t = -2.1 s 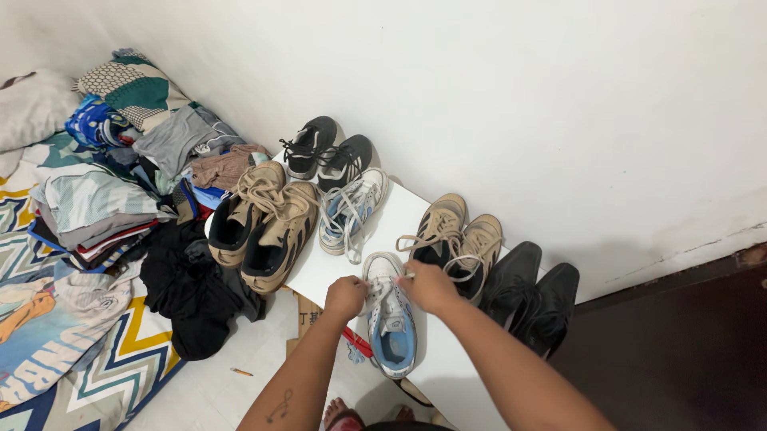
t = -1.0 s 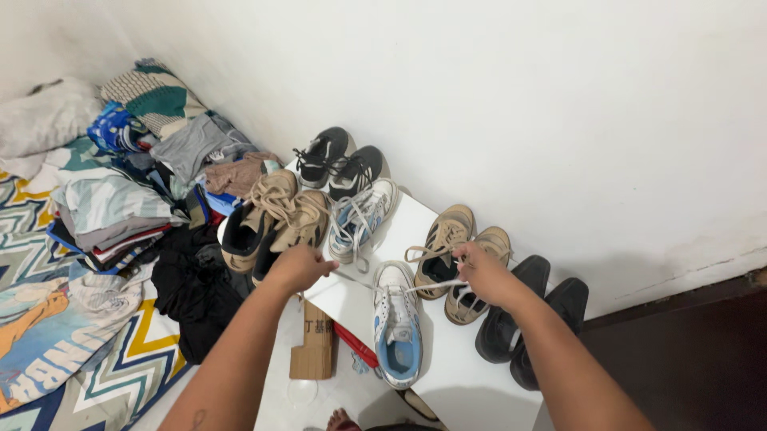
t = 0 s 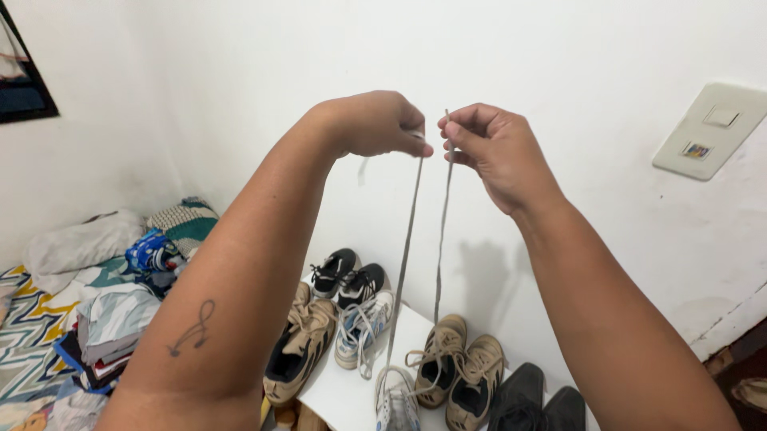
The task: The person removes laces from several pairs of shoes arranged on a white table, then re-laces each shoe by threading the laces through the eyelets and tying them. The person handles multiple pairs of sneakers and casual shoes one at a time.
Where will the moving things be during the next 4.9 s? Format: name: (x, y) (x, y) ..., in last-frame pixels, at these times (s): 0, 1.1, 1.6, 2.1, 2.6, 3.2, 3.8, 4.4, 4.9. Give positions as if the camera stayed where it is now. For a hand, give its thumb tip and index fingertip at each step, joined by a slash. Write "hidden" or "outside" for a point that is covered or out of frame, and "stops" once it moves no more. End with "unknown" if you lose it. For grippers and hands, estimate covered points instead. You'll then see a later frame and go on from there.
white and blue sneaker: (397, 405) (397, 405) (397, 405) (397, 405) (397, 405) (392, 389) (393, 396) stops
white flat shoelace: (404, 263) (414, 243) (411, 252) (379, 363) (389, 372) (391, 363) (387, 359) (409, 248) (432, 223)
left hand: (428, 154)/(408, 155) (447, 77)/(455, 56) (460, 96)/(460, 80) (357, 271)/(362, 275) (392, 380)/(378, 376) (384, 371)/(373, 371) (369, 336)/(369, 339) (430, 150)/(426, 135) (476, 71)/(481, 82)
right hand: (449, 124)/(444, 126) (466, 88)/(461, 94) (477, 80)/(473, 83) (423, 270)/(416, 264) (404, 369)/(409, 365) (412, 363)/(416, 366) (428, 335)/(417, 324) (468, 148)/(464, 137) (497, 68)/(497, 70)

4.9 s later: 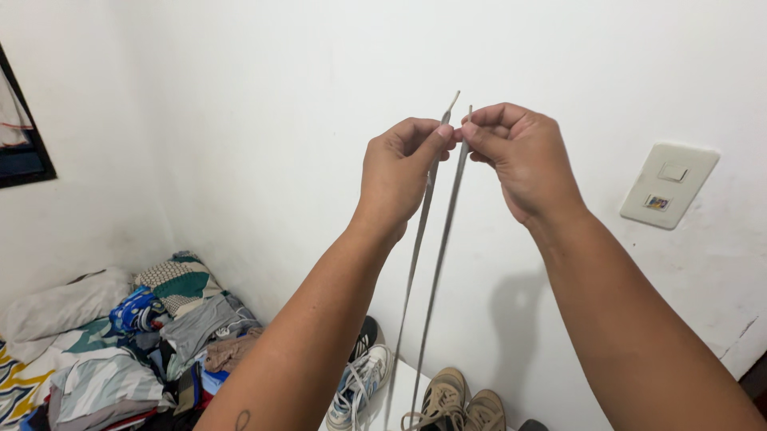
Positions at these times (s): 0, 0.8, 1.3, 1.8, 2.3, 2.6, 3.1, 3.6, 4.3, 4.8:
white flat shoelace: (412, 269) (414, 266) (384, 317) (384, 409) (384, 405) (382, 405) (376, 406) (376, 411) (378, 408) (373, 415)
left hand: (447, 128)/(454, 136) (450, 108)/(448, 113) (389, 141)/(388, 151) (371, 399)/(355, 384) (381, 422)/(367, 405) (381, 422)/(369, 413) (374, 419)/(372, 415) (374, 419)/(373, 416) (376, 413)/(376, 418) (364, 417)/(366, 419)
right hand: (466, 125)/(467, 126) (474, 103)/(479, 104) (485, 124)/(491, 126) (403, 404)/(399, 394) (401, 406)/(403, 406) (401, 403)/(400, 399) (386, 414)/(387, 401) (384, 413)/(388, 404) (385, 425)/(386, 398) outside

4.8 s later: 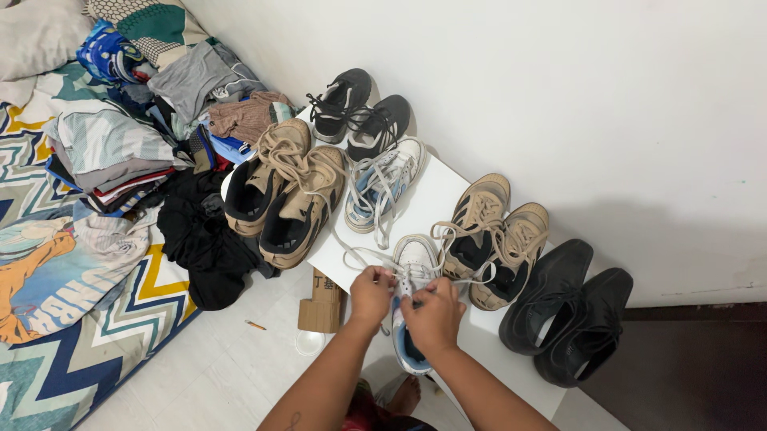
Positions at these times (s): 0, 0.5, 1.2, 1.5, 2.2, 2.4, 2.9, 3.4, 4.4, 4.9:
white and blue sneaker: (412, 304) (416, 302) (414, 299) (414, 299) (415, 298) (416, 297) (413, 298) (412, 302) (422, 337) (422, 337)
white flat shoelace: (395, 272) (351, 287) (371, 270) (352, 281) (389, 265) (390, 264) (389, 262) (385, 257) (372, 227) (323, 219)
left hand: (385, 274)/(387, 275) (235, 313)/(227, 309) (332, 277)/(327, 275) (262, 297)/(257, 294) (409, 272)/(401, 288) (406, 278)/(401, 286) (400, 272)/(398, 283) (401, 263)/(399, 267) (320, 130)/(285, 99) (136, 71)/(63, 52)
right hand: (403, 304)/(412, 302) (409, 300)/(416, 302) (409, 295)/(414, 298) (409, 295)/(416, 300) (410, 296)/(418, 301) (410, 296)/(419, 302) (418, 291)/(419, 287) (423, 295)/(420, 282) (370, 239)/(366, 240) (393, 266)/(396, 251)

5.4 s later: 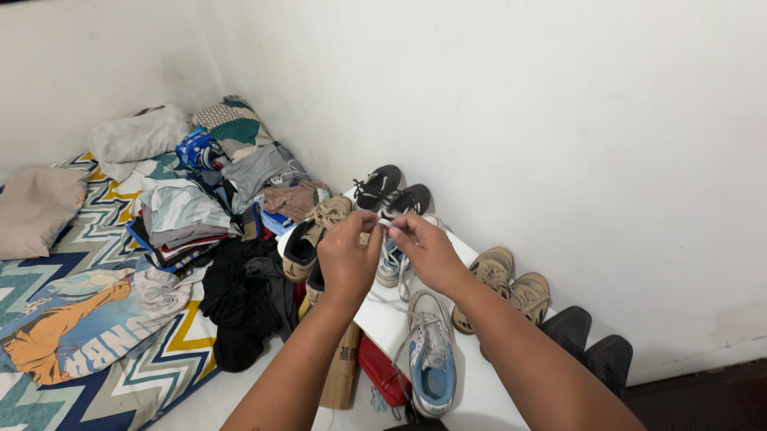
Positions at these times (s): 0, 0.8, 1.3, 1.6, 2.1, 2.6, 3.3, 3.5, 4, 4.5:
white and blue sneaker: (430, 353) (430, 353) (426, 338) stops
white flat shoelace: (397, 257) (425, 296) (419, 304) (418, 306) (420, 306) (425, 306) (484, 281) (495, 288) (437, 312) (492, 296)
left hand: (380, 224)/(375, 219) (430, 304)/(427, 306) (424, 311)/(420, 311) (424, 314)/(421, 315) (428, 316)/(425, 312) (432, 318)/(431, 313) (431, 321)/(399, 285) (432, 320)/(397, 287) (425, 321)/(401, 303) (424, 323)/(409, 309)
right hand: (393, 230)/(389, 229) (428, 303)/(430, 297) (436, 318)/(443, 310) (438, 318)/(437, 310) (439, 316)/(437, 310) (439, 320)/(439, 312) (580, 253)/(569, 258) (606, 240)/(602, 240) (442, 315)/(443, 319) (575, 272)/(577, 279)

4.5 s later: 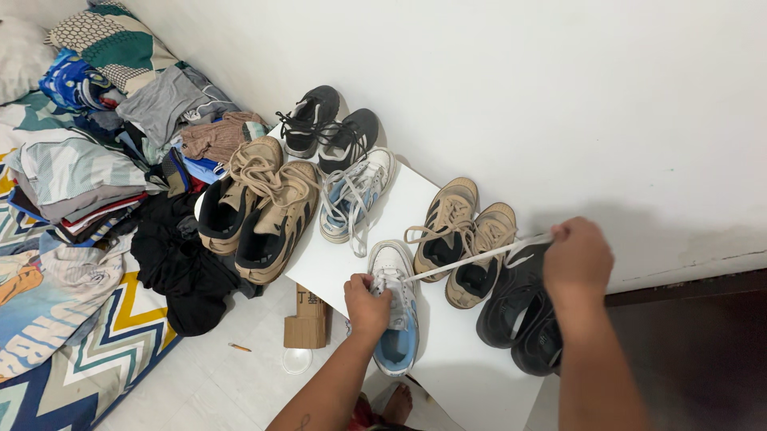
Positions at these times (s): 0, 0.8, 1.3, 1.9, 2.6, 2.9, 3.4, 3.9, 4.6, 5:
white and blue sneaker: (394, 308) (397, 304) (390, 323) (390, 323) (390, 323) (391, 316) (391, 306) (393, 305) (386, 303) (388, 301)
white flat shoelace: (461, 262) (413, 274) (439, 255) (485, 233) (561, 342) (433, 301) (391, 286) (389, 282) (368, 290) (327, 305)
left hand: (388, 293)/(370, 281) (387, 285)/(391, 270) (432, 242)/(443, 241) (369, 237)/(376, 250) (435, 245)/(433, 237) (390, 296)/(374, 289) (377, 296)/(373, 286) (378, 286)/(375, 286) (330, 294)/(332, 294) (235, 336)/(227, 337)
right hand: (558, 224)/(559, 231) (407, 274)/(414, 280) (453, 242)/(457, 260) outside/(756, 262) outside/(765, 187) (432, 265)/(429, 251) (391, 292)/(393, 289) (387, 289)/(387, 286) (380, 307)/(388, 312) (384, 304)/(392, 309)

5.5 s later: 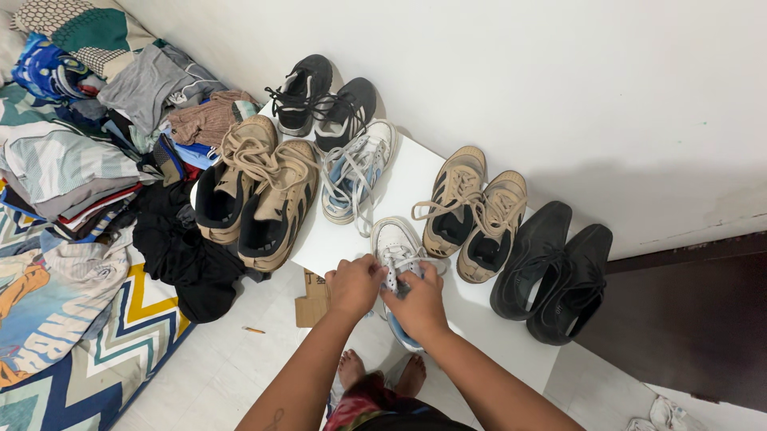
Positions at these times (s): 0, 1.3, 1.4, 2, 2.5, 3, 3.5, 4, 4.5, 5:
white and blue sneaker: (398, 283) (401, 282) (400, 283) (396, 286) (396, 287) (397, 290) (397, 305) outside stops
white flat shoelace: (395, 263) (395, 259) (394, 260) (383, 272) (389, 263) (387, 264) (368, 268) (382, 303) (404, 311) hidden
left hand: (384, 270)/(379, 272) (386, 270)/(381, 272) (386, 272)/(380, 274) (366, 283)/(361, 285) (383, 269)/(375, 271) (379, 265)/(374, 264) (357, 252)/(360, 248) (382, 171)/(378, 156) unknown
right hand: (383, 294)/(398, 283) (383, 297)/(404, 270) (383, 296)/(404, 270) (377, 299)/(404, 271) (407, 291)/(397, 275) (411, 306)/(401, 273) (402, 315)/(402, 282) (360, 213)/(359, 187) unknown

